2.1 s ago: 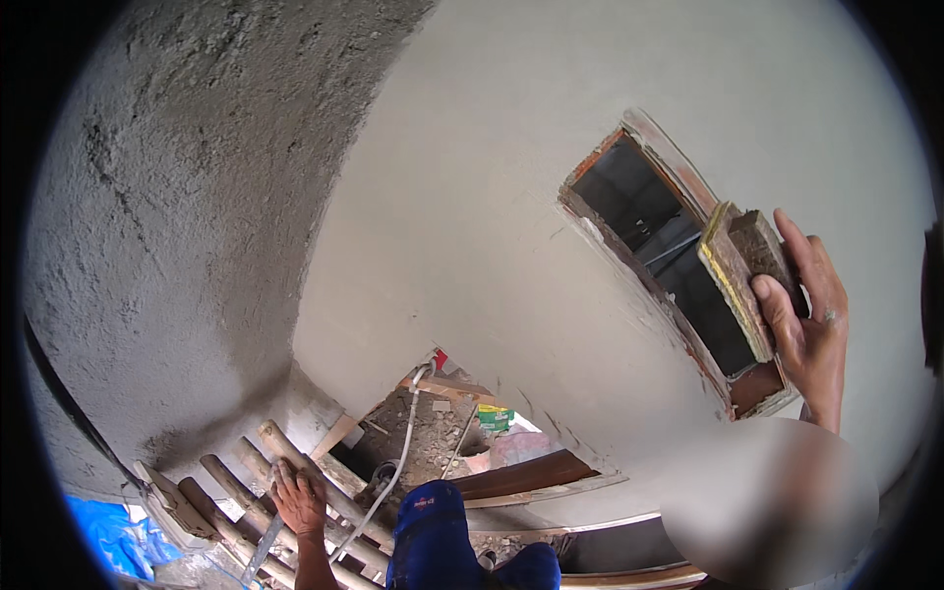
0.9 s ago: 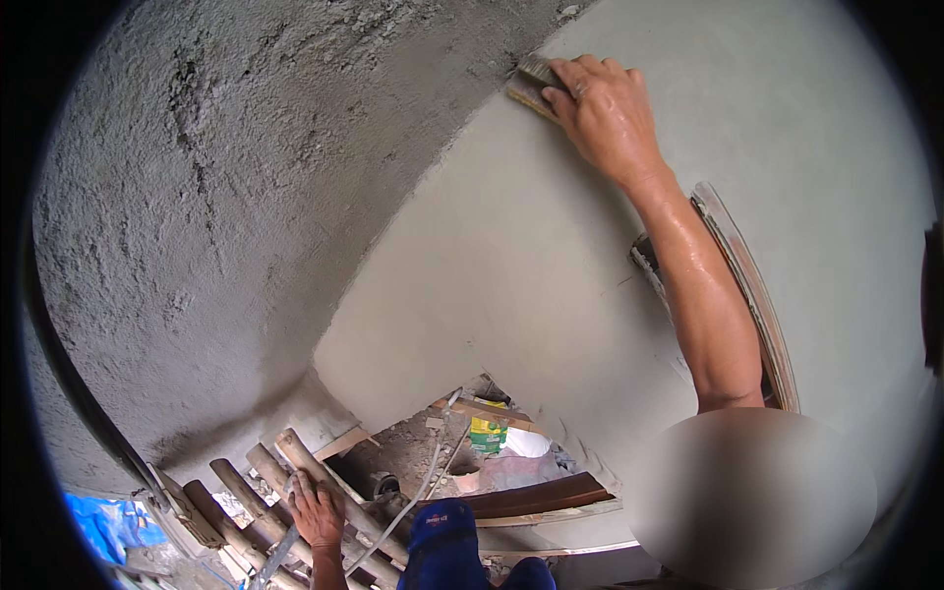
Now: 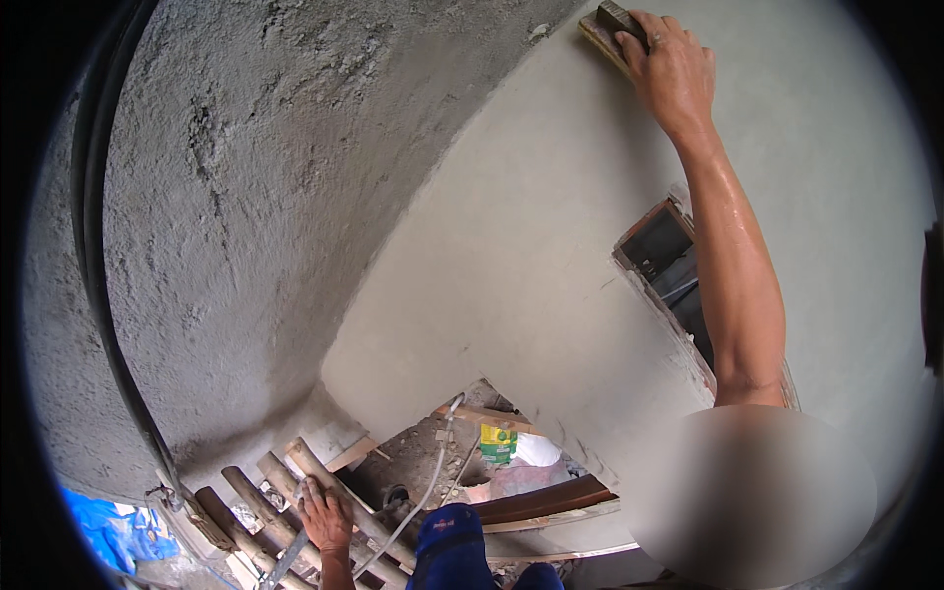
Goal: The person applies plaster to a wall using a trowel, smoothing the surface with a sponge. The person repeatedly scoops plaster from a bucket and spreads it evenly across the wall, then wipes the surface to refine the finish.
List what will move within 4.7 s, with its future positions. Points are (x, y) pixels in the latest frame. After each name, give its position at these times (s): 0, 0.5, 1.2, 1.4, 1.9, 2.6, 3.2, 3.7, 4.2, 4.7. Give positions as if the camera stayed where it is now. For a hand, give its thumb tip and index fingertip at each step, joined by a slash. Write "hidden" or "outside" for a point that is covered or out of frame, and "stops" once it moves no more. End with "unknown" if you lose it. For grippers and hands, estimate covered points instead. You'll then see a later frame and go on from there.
wooden sponge float with yellow pad: (612, 35) (668, 250) (643, 294) (686, 350) (633, 92) (623, 22) (576, 54) (607, 28) (443, 204) (505, 126)
right hand: (622, 35)/(638, 18) (674, 236)/(677, 203) (662, 292)/(662, 262) (704, 349)/(701, 320) (650, 100)/(653, 72) (640, 23)/(639, 6) (582, 67)/(586, 45) (623, 23)/(629, 7) (461, 202)/(454, 179) (521, 134)/(520, 108)

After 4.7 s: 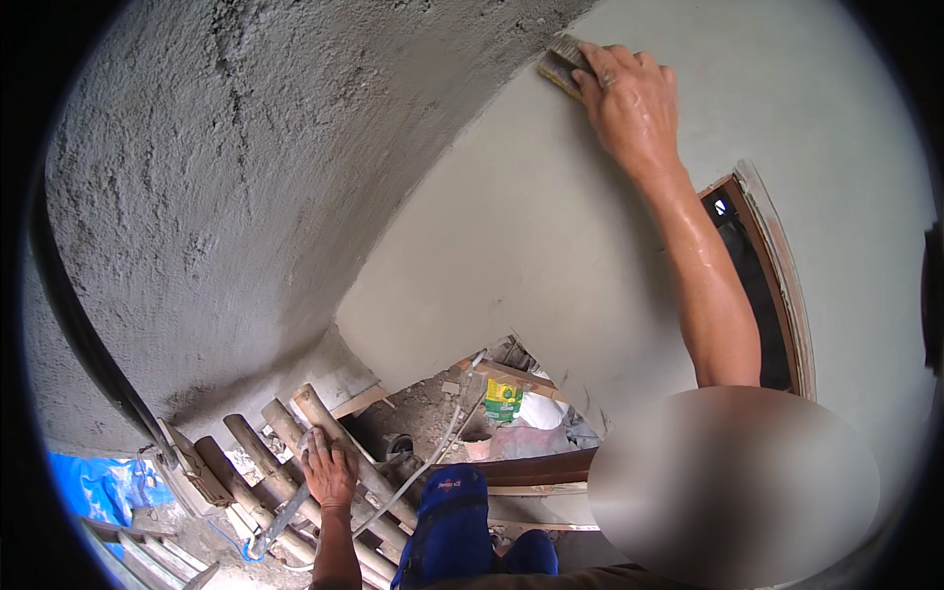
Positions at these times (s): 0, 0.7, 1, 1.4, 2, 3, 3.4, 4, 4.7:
wooden sponge float with yellow pad: (566, 68) (453, 344) (567, 499) (588, 529) (571, 545) (564, 541) (560, 541) (573, 519) (396, 402)
left hand: (346, 453)/(335, 443) (331, 447)/(317, 434) (354, 449)/(343, 428) (373, 510)/(357, 497) (447, 584)/(424, 568) outside/(439, 576) outside/(438, 577) (540, 555)/(531, 538) (375, 396)/(375, 386)
right hand: (583, 79)/(585, 52) (460, 364)/(466, 331) (561, 513)/(574, 488) (587, 535)/(590, 515) (579, 546)/(577, 531) (574, 541)/(571, 528) (573, 539)/(569, 526) (584, 525)/(589, 509) (516, 488)/(506, 483)

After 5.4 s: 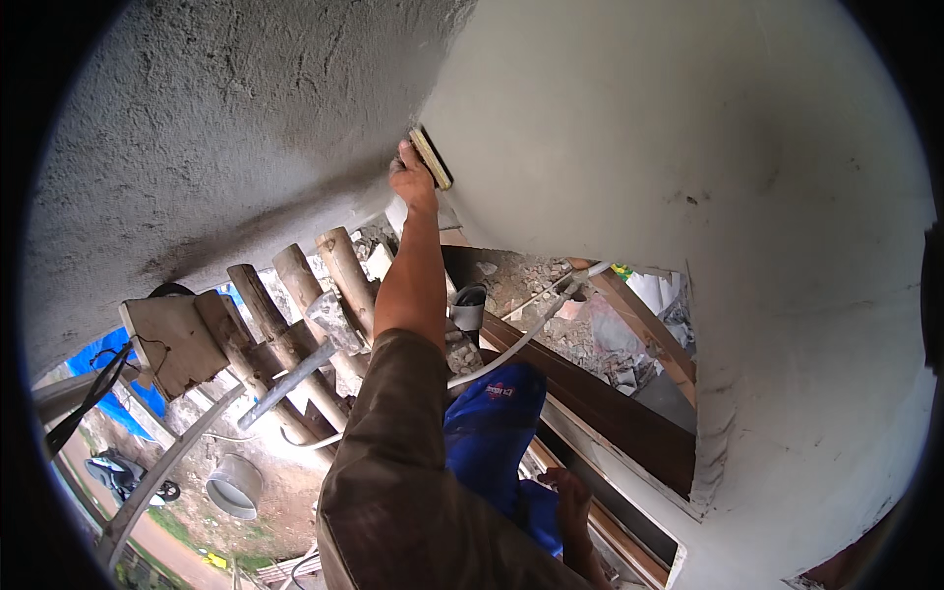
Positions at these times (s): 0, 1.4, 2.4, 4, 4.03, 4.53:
wooden sponge float with yellow pad: (428, 158) (557, 57) (564, 260) (456, 156) (472, 170) (437, 179)
left hand: (405, 141)/(418, 153) (544, 21)/(531, 48) (530, 235)/(521, 235) (439, 172)/(441, 188) (449, 171)/(446, 187) (420, 170)/(425, 190)
right hand: (564, 475)/(547, 475) (553, 471)/(539, 468) (564, 457)/(549, 454) (561, 469)/(545, 466) (560, 471)/(545, 468) (563, 453)/(547, 452)

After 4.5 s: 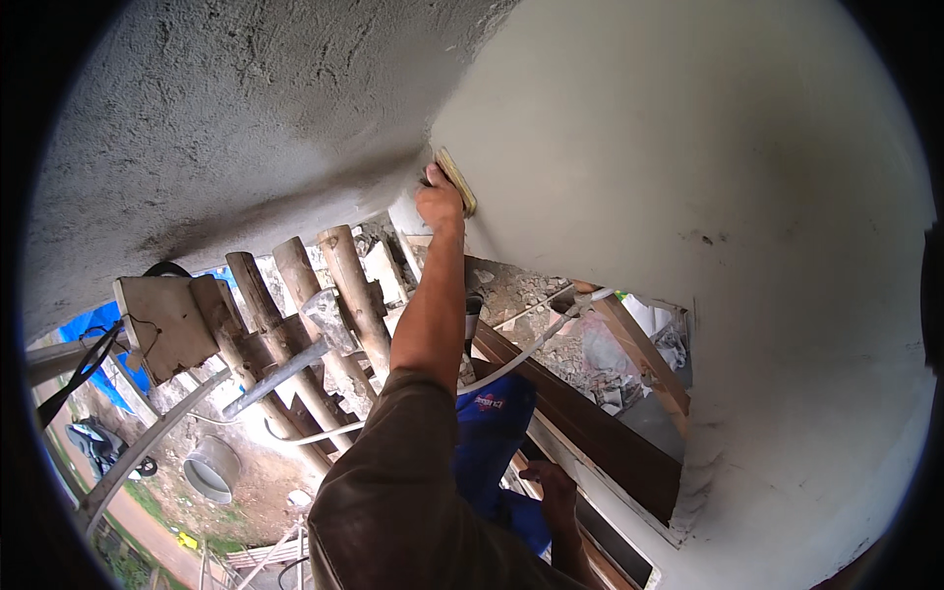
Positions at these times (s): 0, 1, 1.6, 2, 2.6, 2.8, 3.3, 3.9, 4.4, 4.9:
wooden sponge float with yellow pad: (453, 180) (485, 138) (520, 104) (545, 196) (536, 201) (453, 161) (455, 144) (489, 128) (666, 120) (592, 90)
left hand: (437, 168)/(439, 189) (469, 124)/(465, 142) (517, 107)/(503, 130) (540, 196)/(520, 192) (531, 199)/(513, 199) (443, 157)/(442, 175) (441, 125)/(434, 141) (484, 129)/(478, 140) (646, 112)/(608, 120) (588, 83)/(564, 88)
right hand: (546, 468)/(530, 466) (544, 473)/(527, 468) (539, 483)/(525, 476) (538, 481)/(524, 475) (538, 481)/(522, 475) (543, 480)/(530, 473) (542, 481)/(525, 477) (539, 478)/(522, 474) (532, 483)/(518, 475) (533, 483)/(522, 471)

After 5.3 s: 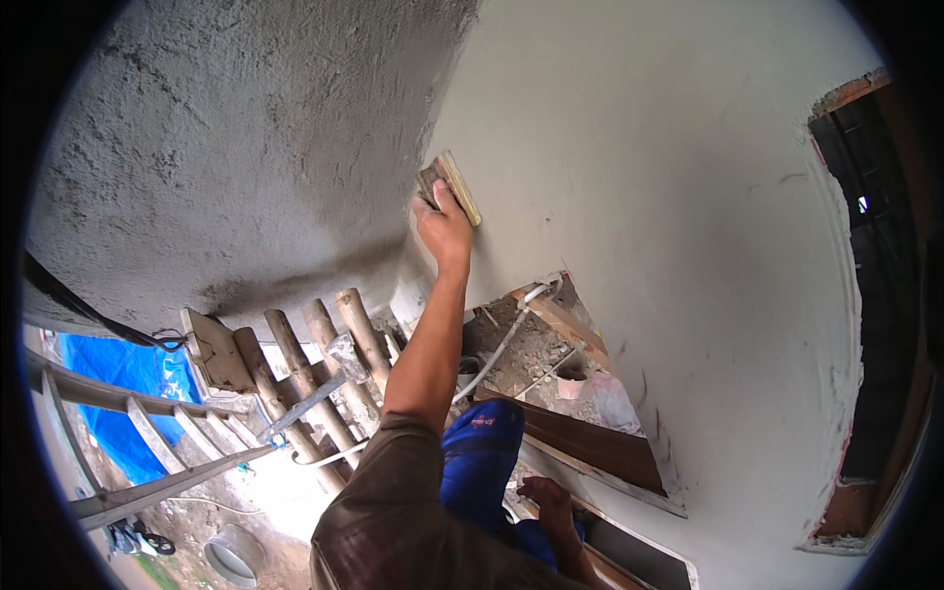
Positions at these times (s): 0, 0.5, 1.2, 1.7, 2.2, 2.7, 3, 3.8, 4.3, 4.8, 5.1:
wooden sponge float with yellow pad: (451, 187) (478, 197) (436, 315) (436, 326) (433, 347) (566, 571) outside outside outside outside outside
left hand: (442, 185)/(434, 198) (470, 197)/(461, 211) (422, 306)/(433, 312) (419, 315)/(428, 331) (415, 337)/(424, 328) (577, 567)/(579, 561) outside outside (573, 549)/(551, 552) stops
right hand: (537, 486)/(526, 481) (539, 493)/(527, 490) (548, 494)/(536, 493) (546, 500)/(534, 497) (541, 525)/(525, 522) (585, 581)/(578, 563) outside outside outside outside outside

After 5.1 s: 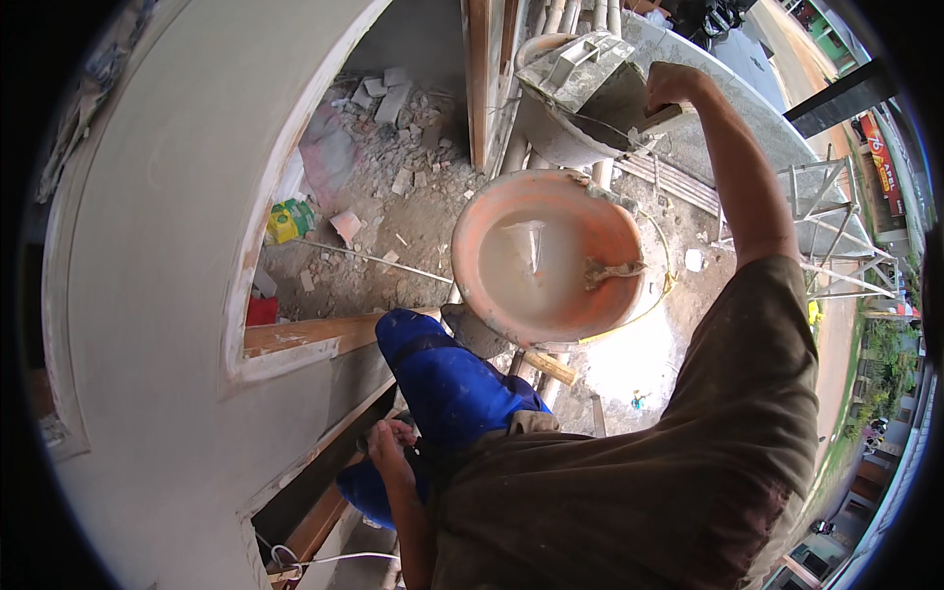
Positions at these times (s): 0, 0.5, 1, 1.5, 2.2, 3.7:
wooden sponge float with yellow pad: (659, 117) (640, 126) (663, 122) (595, 185) (376, 433) (359, 562)
left hand: (378, 422)/(400, 427) (376, 426)/(397, 431) (374, 421)/(394, 427) (382, 360)/(404, 366) (365, 435)/(393, 381) (350, 572)/(338, 559)
right hand: (655, 114)/(657, 105) (634, 117)/(630, 103) (658, 115)/(659, 101) (612, 156)/(585, 125) (400, 446)/(366, 399) unknown

